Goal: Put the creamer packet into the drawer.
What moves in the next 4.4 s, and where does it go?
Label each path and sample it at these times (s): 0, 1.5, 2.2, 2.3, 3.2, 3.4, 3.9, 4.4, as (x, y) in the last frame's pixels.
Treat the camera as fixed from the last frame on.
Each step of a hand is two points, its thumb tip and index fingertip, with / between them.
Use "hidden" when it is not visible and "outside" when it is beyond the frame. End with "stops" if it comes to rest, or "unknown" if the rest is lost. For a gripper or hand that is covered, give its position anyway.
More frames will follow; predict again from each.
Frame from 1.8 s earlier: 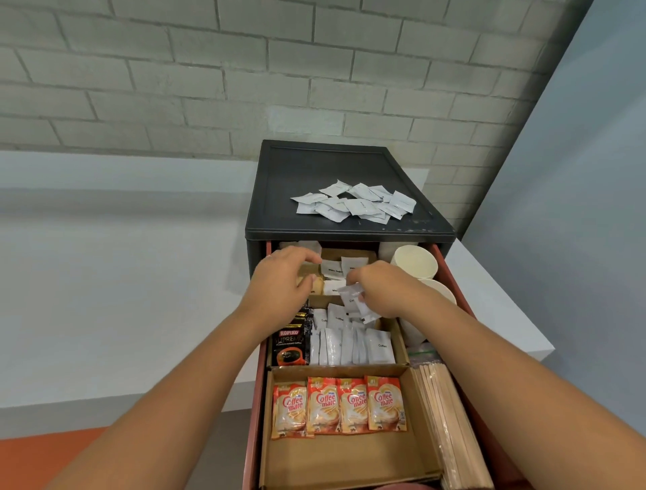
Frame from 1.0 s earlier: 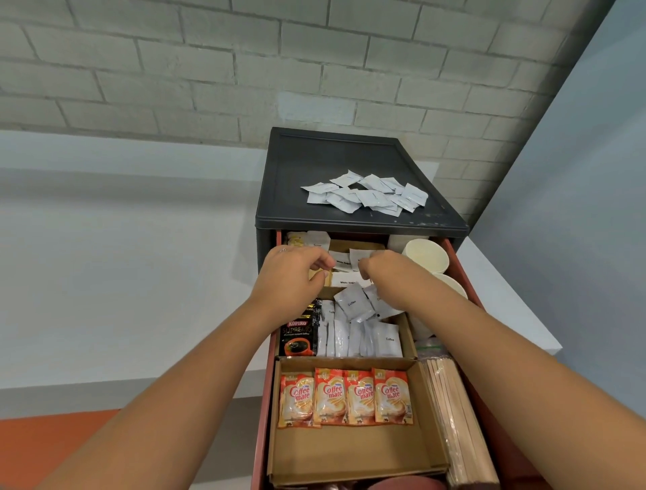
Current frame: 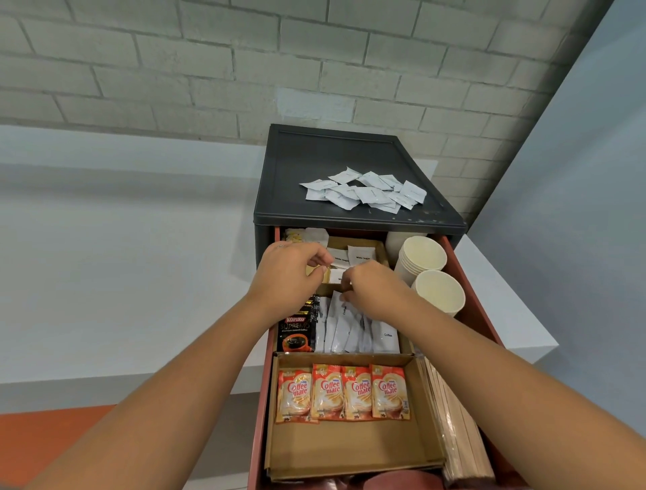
left hand: (325, 262)/(334, 258) (324, 261)/(333, 258) (323, 260)/(332, 257) (324, 261)/(333, 257) (324, 260)/(333, 257) (324, 259)/(333, 256) (343, 287)/(356, 292) (341, 298)/(345, 302)
right hand: (341, 292)/(346, 287) (386, 291)/(377, 286) (379, 298)/(368, 287) (380, 301)/(368, 286) (378, 321)/(350, 311) (378, 324)/(345, 308) (385, 334)/(361, 303) (377, 322)/(366, 310)

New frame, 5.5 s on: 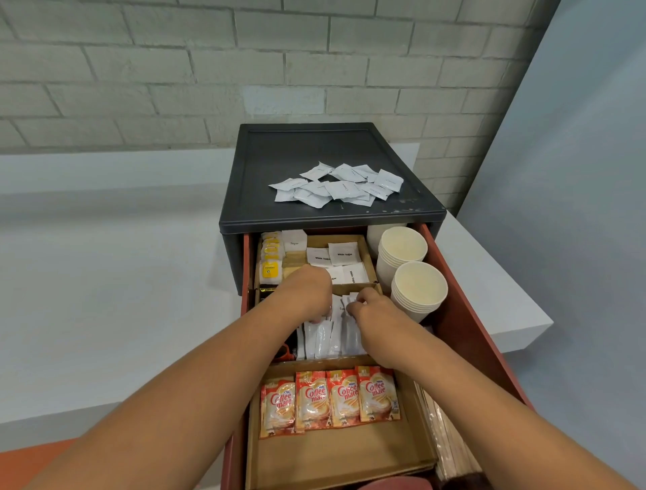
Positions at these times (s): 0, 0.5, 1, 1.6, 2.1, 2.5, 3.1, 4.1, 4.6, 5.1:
bunch of white creamer packets: (337, 186) (337, 186) (337, 186) (337, 186) (337, 186) (340, 186) (341, 183) (327, 186) (325, 185) (320, 183)
left hand: (323, 309)/(323, 305) (313, 299)/(321, 296) (302, 301)/(319, 303) (323, 301)/(328, 299) (302, 208)/(301, 186) (328, 192)/(277, 163) (352, 188)/(306, 167) (318, 183)/(277, 148) (350, 191)/(311, 172) (348, 198)/(310, 172)
right hand: (366, 330)/(346, 303) (363, 324)/(325, 301) (370, 328)/(339, 297) (349, 309)/(334, 294) (385, 189)/(387, 182) (381, 180)/(385, 170) (359, 199)/(360, 184) (343, 183)/(347, 164) (337, 190)/(337, 173) (333, 187)/(318, 177)

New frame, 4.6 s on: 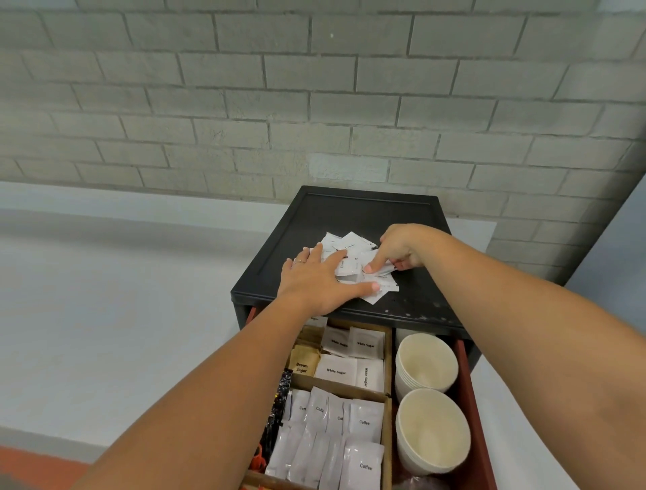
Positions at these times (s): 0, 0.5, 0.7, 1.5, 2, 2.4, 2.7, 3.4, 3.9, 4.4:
bunch of white creamer packets: (356, 264) (351, 261) (350, 259) (347, 257) (352, 261) (352, 263) (354, 262) (348, 260) (346, 253) (360, 244)
left hand: (375, 279)/(344, 248) (373, 285)/(343, 247) (368, 279)/(343, 247) (375, 277)/(342, 246) (333, 256)/(334, 243) (343, 257)/(346, 235) (370, 283)/(349, 244) (361, 274)/(338, 234) (361, 274)/(322, 216) (359, 273)/(332, 217)
right hand: (367, 272)/(375, 251) (362, 269)/(352, 252) (367, 258)/(355, 249) (359, 265)/(357, 239) (351, 264)/(364, 245) (348, 267)/(370, 254) (352, 266)/(366, 261) (341, 255)/(343, 250) (335, 255)/(328, 243) (355, 235)/(356, 224)

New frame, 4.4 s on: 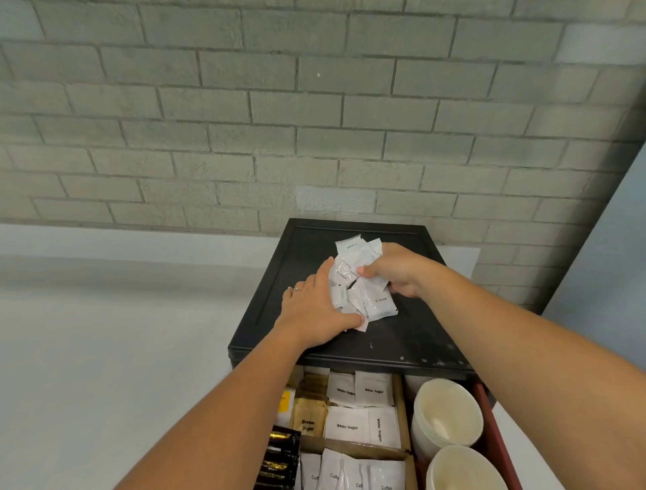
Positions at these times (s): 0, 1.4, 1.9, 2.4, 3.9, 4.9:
bunch of white creamer packets: (361, 282) (350, 295) (348, 286) (340, 257) (341, 258) (321, 258)
left hand: (364, 315)/(330, 255) (368, 320)/(328, 249) (355, 276)/(303, 242) (335, 245)/(319, 244) (329, 252)/(335, 248) (322, 254)/(305, 247)
right hand: (356, 273)/(355, 260) (334, 308)/(328, 291) (339, 293)/(333, 270) (333, 256)/(346, 235) (351, 253)/(354, 248) (372, 268)/(365, 261)

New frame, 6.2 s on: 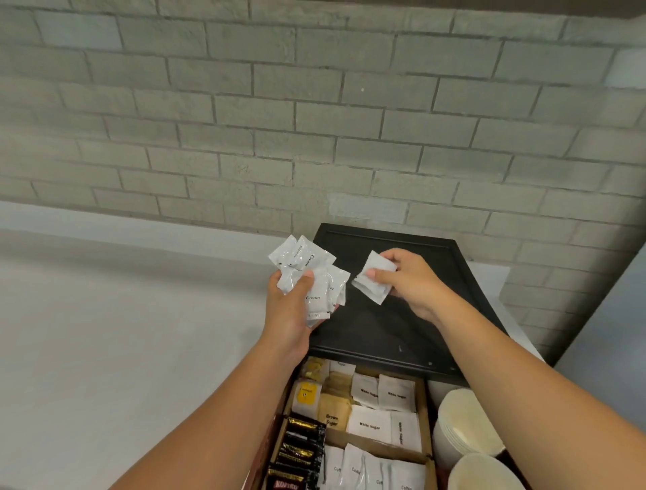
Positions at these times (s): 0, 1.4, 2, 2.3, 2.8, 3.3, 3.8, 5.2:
bunch of white creamer packets: (310, 275) (286, 341) (282, 399) (282, 403) (281, 403) (276, 395) (277, 392) (297, 407)
white creamer packet: (374, 277) outside outside outside stops
left hand: (311, 272)/(296, 258) (283, 338)/(276, 316) (277, 405)/(270, 370) (278, 409)/(272, 373) (283, 410)/(276, 374) (274, 399)/(267, 364) (275, 396)/(266, 364) (298, 411)/(290, 374)
right hand: (365, 273)/(371, 260) (344, 477)/(339, 475) outside outside (319, 410)/(332, 413) (344, 448)/(343, 439) outside (337, 425)/(340, 433)

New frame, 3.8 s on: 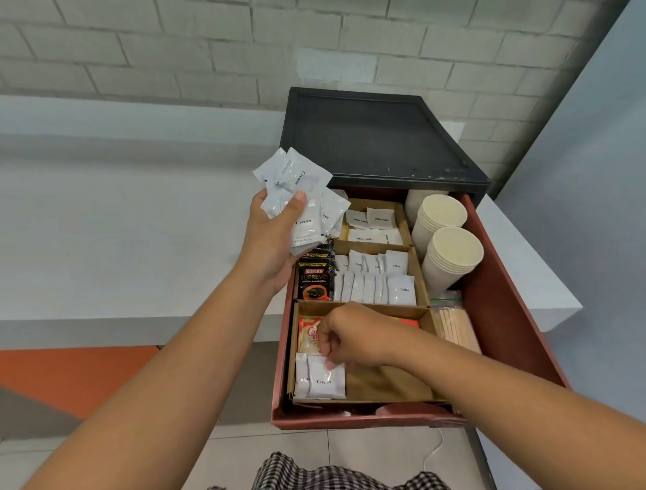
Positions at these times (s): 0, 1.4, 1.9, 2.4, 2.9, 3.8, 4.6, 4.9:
bunch of white creamer packets: (301, 198) (322, 201) (303, 197) (297, 192) (301, 195) (319, 202) (296, 193) (304, 197)
white creamer packet: hidden (358, 216) (384, 211) (349, 347) (336, 375) stops
white creamer packet: hidden hidden hidden hidden hidden (357, 225) (366, 276) (356, 358)
left hand: (303, 195)/(285, 183) (326, 198)/(310, 183) (308, 193)/(292, 177) (299, 189)/(283, 173) (304, 193)/(288, 177) (325, 200)/(309, 184) (302, 190)/(286, 176) (312, 194)/(295, 179)
right hand: (326, 366)/(324, 357) (358, 199)/(361, 204) (401, 200)/(386, 198) (352, 339)/(355, 340) (332, 365)/(340, 349) (355, 212)/(357, 208) (368, 271)/(374, 261) (350, 348)/(344, 346)

